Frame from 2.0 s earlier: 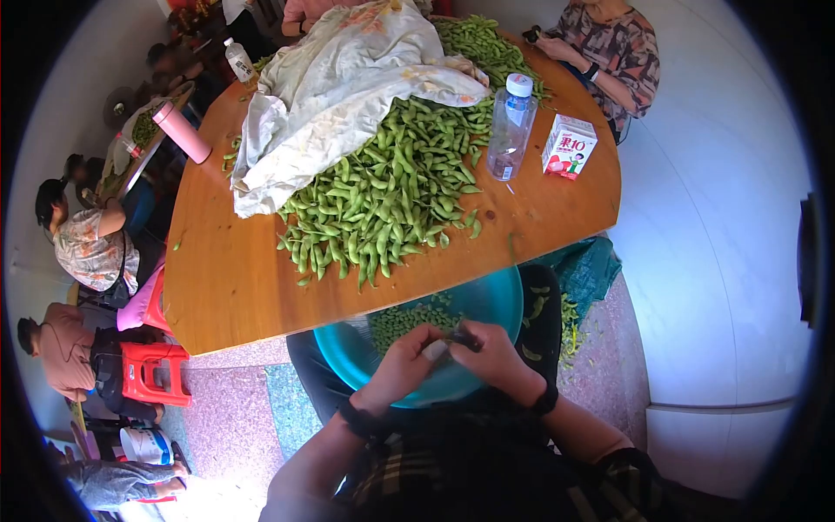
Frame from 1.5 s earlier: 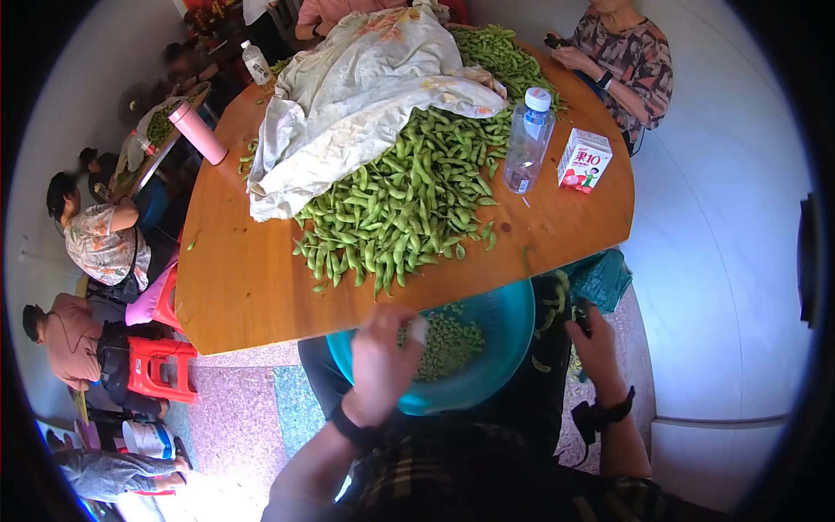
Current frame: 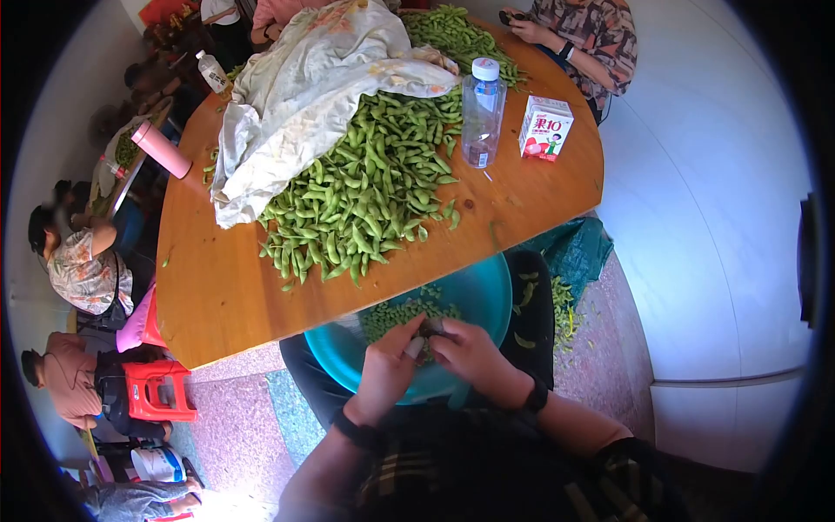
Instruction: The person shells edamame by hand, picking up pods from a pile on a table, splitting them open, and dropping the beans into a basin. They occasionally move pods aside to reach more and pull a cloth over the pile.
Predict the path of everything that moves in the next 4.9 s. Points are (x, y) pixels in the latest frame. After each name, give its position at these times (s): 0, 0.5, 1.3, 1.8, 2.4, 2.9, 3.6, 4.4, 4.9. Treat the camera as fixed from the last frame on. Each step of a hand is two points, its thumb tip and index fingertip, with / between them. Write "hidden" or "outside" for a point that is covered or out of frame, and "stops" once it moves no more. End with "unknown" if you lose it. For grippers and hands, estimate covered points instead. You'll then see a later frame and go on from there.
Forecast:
green edamame pod: (425, 331) (422, 327) (415, 331) (552, 277) hidden hidden hidden hidden hidden
green edamame pod: hidden hidden hidden hidden hidden (359, 272) (424, 318) (433, 319) (431, 319)
left hand: (417, 343)/(422, 316) (411, 328)/(423, 317) (412, 335)/(420, 322) (390, 335)/(392, 321) (342, 294)/(347, 274) (358, 288)/(361, 273) (418, 334)/(419, 300) (424, 331)/(428, 300) (427, 330)/(426, 303)
right hand: (433, 340)/(434, 348) (434, 332)/(432, 337) (427, 336)/(426, 341) (551, 290)/(545, 288) (415, 310)/(410, 302) (404, 303)/(406, 300) (434, 332)/(434, 344) (440, 325)/(442, 335) (439, 328)/(442, 337)

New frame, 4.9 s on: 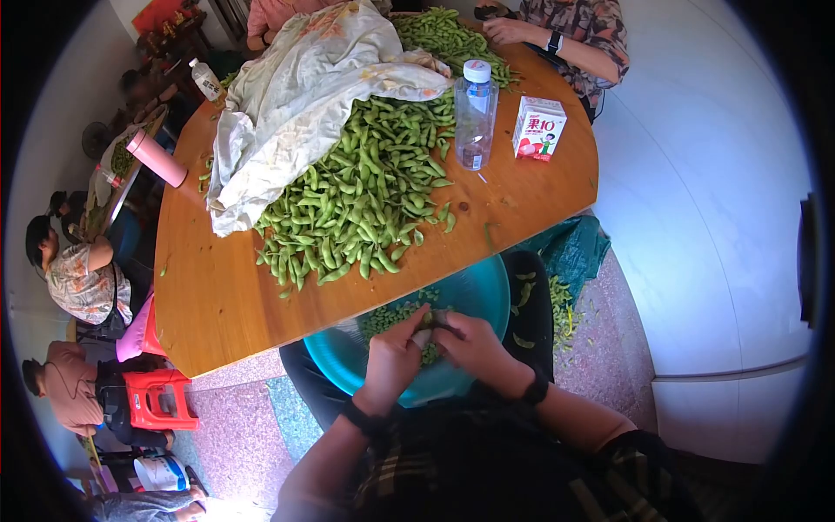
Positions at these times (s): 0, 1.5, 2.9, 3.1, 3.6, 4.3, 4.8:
left hand: (425, 334)/(424, 306) (416, 327)/(426, 314) (421, 328)/(433, 314) (417, 328)/(431, 319) (401, 331)/(400, 330) (434, 334)/(438, 309) (423, 345)/(424, 315)
right hand: (437, 331)/(441, 340) (437, 329)/(442, 327) (434, 333)/(443, 326) (439, 324)/(447, 319) (588, 311)/(590, 300) (454, 332)/(457, 345) (439, 342)/(440, 348)

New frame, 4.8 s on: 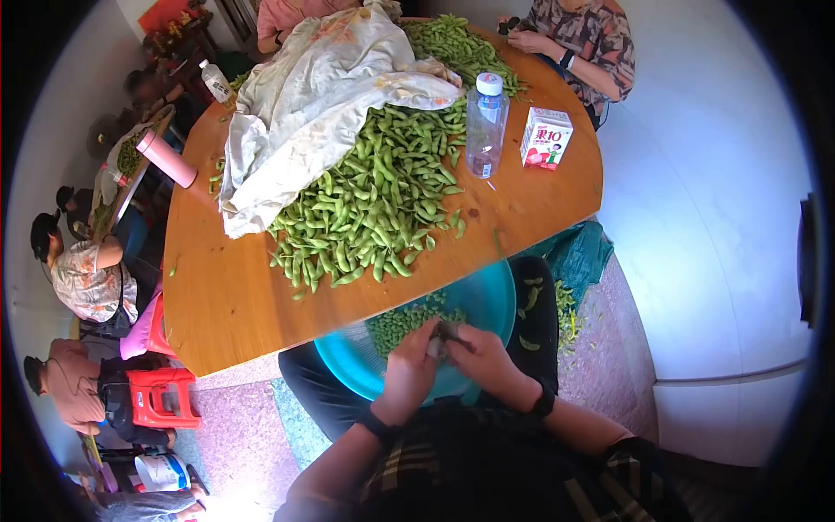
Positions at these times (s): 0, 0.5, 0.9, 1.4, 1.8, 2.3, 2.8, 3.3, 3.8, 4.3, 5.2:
green edamame pod: (440, 333) (434, 339) (438, 332) (436, 337) (460, 331) hidden hidden hidden hidden hidden hidden
green edamame pod: hidden hidden hidden hidden hidden hidden (416, 314) (433, 324) (428, 330) (424, 334) (460, 317)
left hand: (433, 346)/(435, 317) (421, 340)/(435, 328) (434, 335)/(439, 327) (428, 338)/(437, 342) (435, 350)/(436, 351) (353, 282)/(345, 276) (414, 330)/(409, 297) (424, 336)/(428, 310) (414, 331)/(428, 319) (415, 343)/(423, 324) (409, 340)/(418, 320)
right hand: (449, 343)/(450, 349) (446, 346)/(443, 349) (445, 340)/(445, 336) (448, 344)/(439, 338) (480, 331)/(474, 331) (532, 319)/(529, 308) (429, 324)/(432, 335) (443, 338)/(442, 344) (442, 336)/(446, 345) (437, 339)/(435, 336) (477, 323)/(471, 321)

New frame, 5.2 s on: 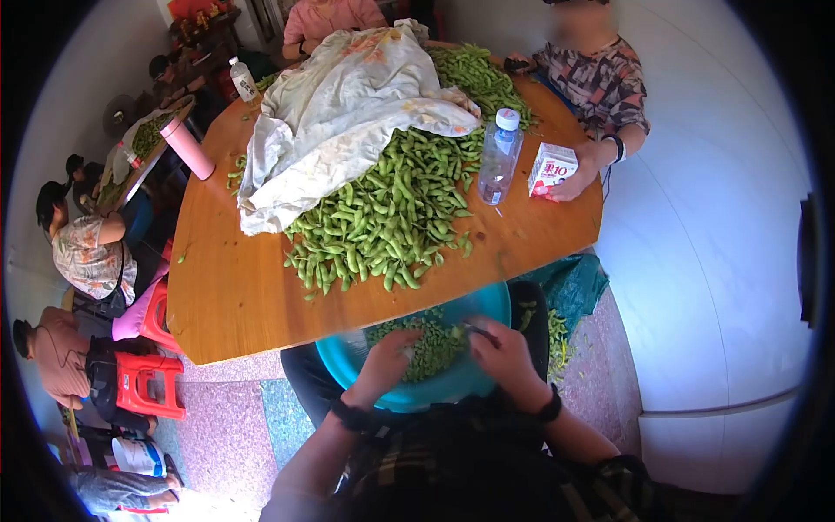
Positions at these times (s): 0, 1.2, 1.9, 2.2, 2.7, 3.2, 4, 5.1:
green edamame pod: hidden (438, 325) (434, 339) (438, 333) (430, 339) (427, 342) hidden hidden
left hand: (411, 349)/(420, 331) (429, 338)/(432, 313) (423, 337)/(434, 328) (431, 336)/(435, 327) (425, 339)/(428, 340) (420, 346)/(429, 340) (385, 294)/(381, 280) (427, 349)/(432, 332)
right hand: (476, 336)/(471, 334) (446, 340)/(442, 346) (449, 346)/(444, 350) (443, 345)/(445, 348) (440, 344)/(435, 340) (441, 349)/(437, 342) (504, 329)/(498, 331) (443, 353)/(445, 359)

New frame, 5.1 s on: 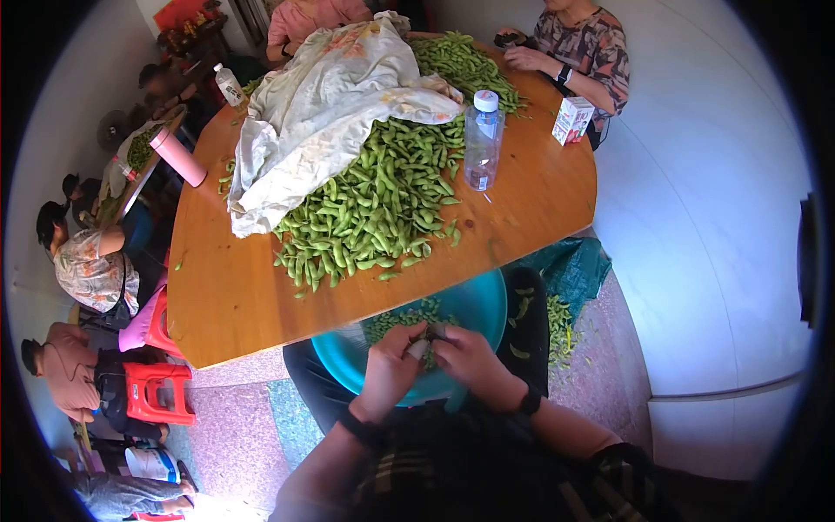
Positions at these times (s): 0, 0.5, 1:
right hand: (434, 345)/(436, 351) (437, 334)/(439, 333) (434, 339)/(433, 333)

